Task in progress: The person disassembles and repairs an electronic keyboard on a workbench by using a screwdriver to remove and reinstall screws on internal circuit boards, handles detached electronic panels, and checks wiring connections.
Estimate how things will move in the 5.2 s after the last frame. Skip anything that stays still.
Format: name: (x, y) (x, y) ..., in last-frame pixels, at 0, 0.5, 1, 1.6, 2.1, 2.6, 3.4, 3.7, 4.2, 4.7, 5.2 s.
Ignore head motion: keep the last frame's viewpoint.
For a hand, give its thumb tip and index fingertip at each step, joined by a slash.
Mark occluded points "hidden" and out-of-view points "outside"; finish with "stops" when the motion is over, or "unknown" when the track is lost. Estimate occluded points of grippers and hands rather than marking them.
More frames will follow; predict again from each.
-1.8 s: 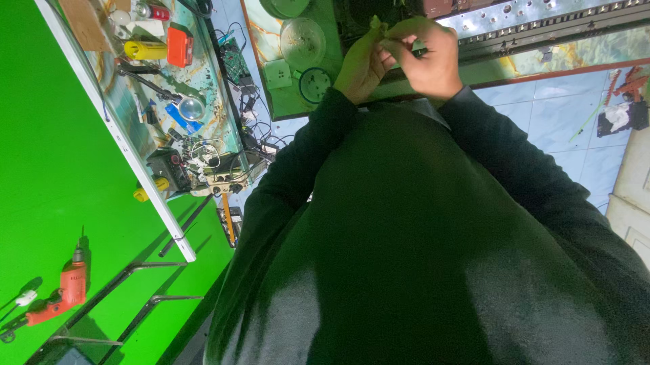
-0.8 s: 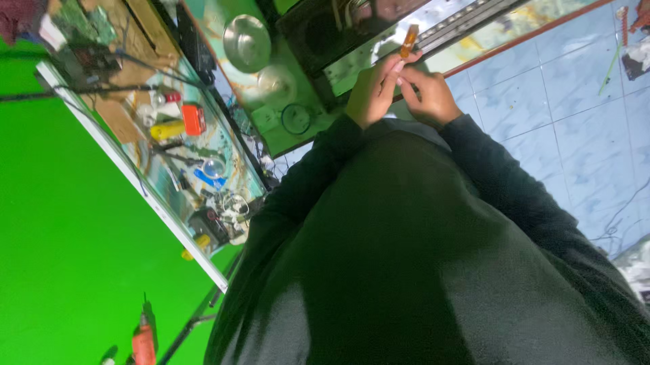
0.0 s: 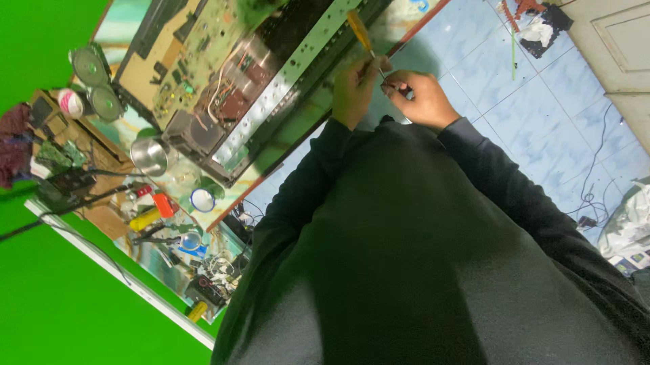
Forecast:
orange and black screwdriver: hidden outside outside outside outside (375, 22) (317, 83) (268, 87) (271, 110) (295, 136) (286, 134)
slim amber-handled screwdriver: (369, 49) outside outside outside outside stops
left hand: (376, 62)/(384, 60) outside outside outside (381, 27)/(377, 20) (340, 106)/(340, 98) (273, 146)/(279, 141) (251, 148)/(263, 142) (234, 146)/(232, 140) (242, 150)/(236, 139) (244, 146)/(239, 135)
right hand: (388, 91)/(387, 84) (424, 7)/(424, 9) outside outside (385, 49)/(380, 51) (345, 98)/(342, 96) (278, 143)/(275, 141) (251, 149)/(250, 146) (236, 143)/(235, 140) (254, 139)/(252, 137) (242, 137)/(242, 135)

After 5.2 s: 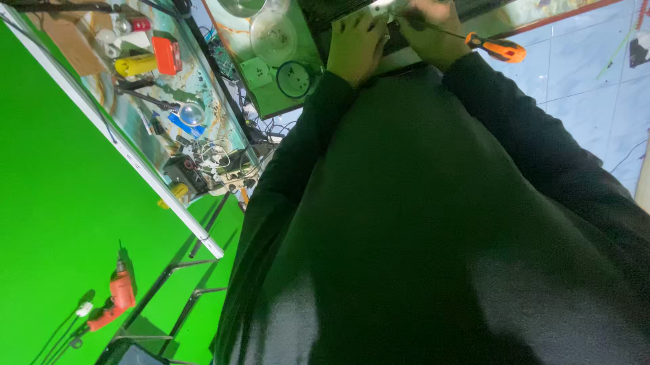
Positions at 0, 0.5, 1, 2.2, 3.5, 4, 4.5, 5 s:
orange and black screwdriver: (471, 41) (457, 37) (384, 13) (381, 46) (372, 46) (365, 68) (371, 54) (384, 48)
left hand: (382, 38)/(383, 17) (380, 37)/(380, 15) (374, 27)/(374, 18) (394, 47)/(404, 27) (381, 49)/(389, 24) (384, 53)/(388, 39) (379, 53)/(383, 25) (389, 49)/(389, 22)
right hand: (402, 21)/(404, 17) (395, 21)/(397, 18) (388, 27)/(399, 31) (385, 41)/(380, 26) (368, 69)/(371, 37) (365, 78)/(365, 60) (372, 64)/(364, 43) (383, 61)/(370, 42)

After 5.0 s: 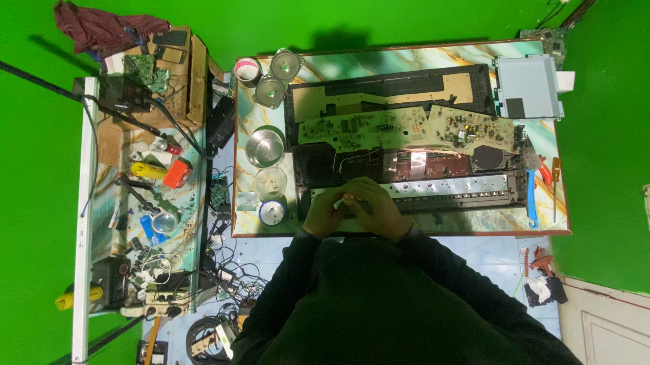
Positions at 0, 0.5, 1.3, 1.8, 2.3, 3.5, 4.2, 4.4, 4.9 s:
left hand: (350, 204)/(353, 189) (348, 201)/(351, 188) (344, 201)/(345, 185) (343, 196)/(343, 181) (344, 196)/(342, 183) (342, 198)/(341, 186) stops

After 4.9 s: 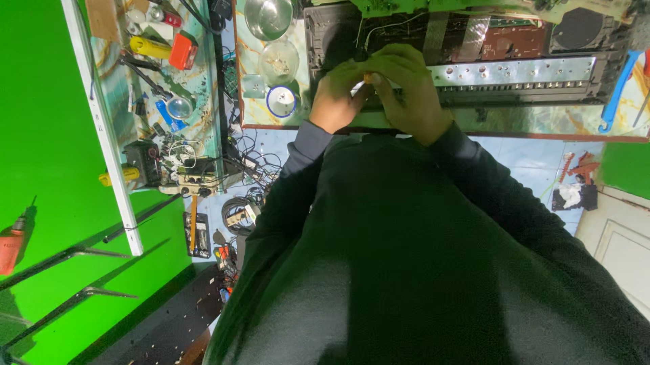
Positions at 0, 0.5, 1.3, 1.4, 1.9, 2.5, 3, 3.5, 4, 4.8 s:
orange and black screwdriver: (369, 78) (373, 72) (379, 68) (374, 70) (382, 67) (374, 73) (373, 72) (377, 80) (381, 79) (358, 81)
left hand: (368, 87)/(370, 71) (374, 82)/(373, 63) (370, 79)/(371, 60) (376, 78)/(374, 60) (376, 77)/(376, 58) (374, 80)/(372, 65) (368, 83)/(370, 63) (370, 89)/(371, 71) (380, 93)/(378, 69) (367, 86)/(367, 70)
right hand: (373, 78)/(366, 68) (376, 74)/(362, 52) (373, 74)/(372, 54) (371, 69)/(370, 62) (375, 73)/(377, 60) (377, 75)/(372, 66) (379, 81)/(369, 65) (381, 81)/(369, 67) (377, 88)/(371, 58) (375, 84)/(360, 59)

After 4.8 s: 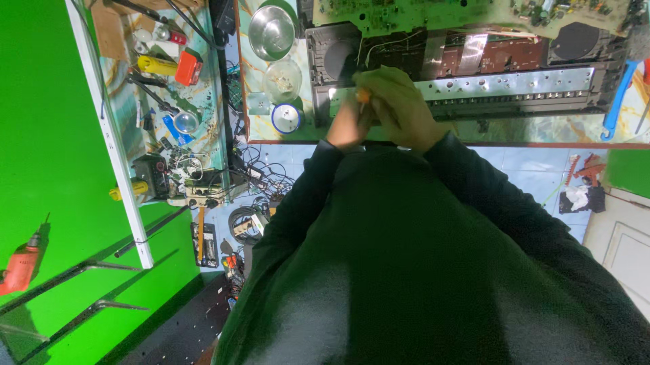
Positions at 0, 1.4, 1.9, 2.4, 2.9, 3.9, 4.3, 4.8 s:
orange and black screwdriver: (363, 99) (356, 86) (354, 88) (356, 67) (392, 135) (439, 114) (438, 112) (441, 119)
left hand: (371, 104)/(371, 88) (355, 96)/(357, 85) (352, 97)/(353, 90) (352, 80)/(359, 74) (393, 142)/(407, 130) (380, 122)/(377, 90) (378, 119)/(378, 93) (381, 114)/(381, 89)
right hand: (380, 103)/(364, 80) (363, 92)/(370, 89) (362, 87)/(372, 89) (348, 108)/(348, 97) (350, 113)/(349, 102) (388, 95)/(388, 89) stops

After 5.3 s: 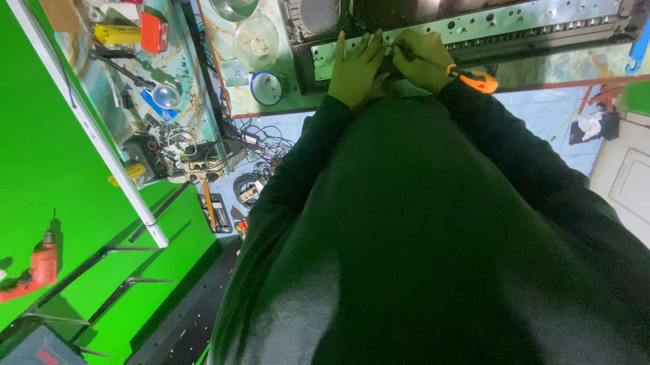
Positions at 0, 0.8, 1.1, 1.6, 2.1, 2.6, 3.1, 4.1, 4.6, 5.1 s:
orange and black screwdriver: (450, 71) (431, 65) (406, 53) (420, 47) (421, 45) (419, 29) (397, 23) (414, 20) (418, 20) (411, 33)
left hand: (385, 74)/(383, 44) (382, 68)/(389, 37) (418, 71)/(424, 30) (432, 57)/(441, 45) (433, 60)/(441, 55) (434, 44)/(440, 36) (409, 34)/(408, 24) (414, 37)/(417, 29) (412, 41)/(418, 24) (414, 45)/(418, 28)
right hand: (396, 51)/(398, 46) (393, 55)/(396, 46) (390, 52)/(391, 37) (401, 73)/(402, 41) (408, 61)/(410, 40) (411, 56)/(411, 37) (420, 45)/(414, 27) (412, 32)/(412, 1) (413, 33)/(414, 4) (417, 38)/(411, 16)

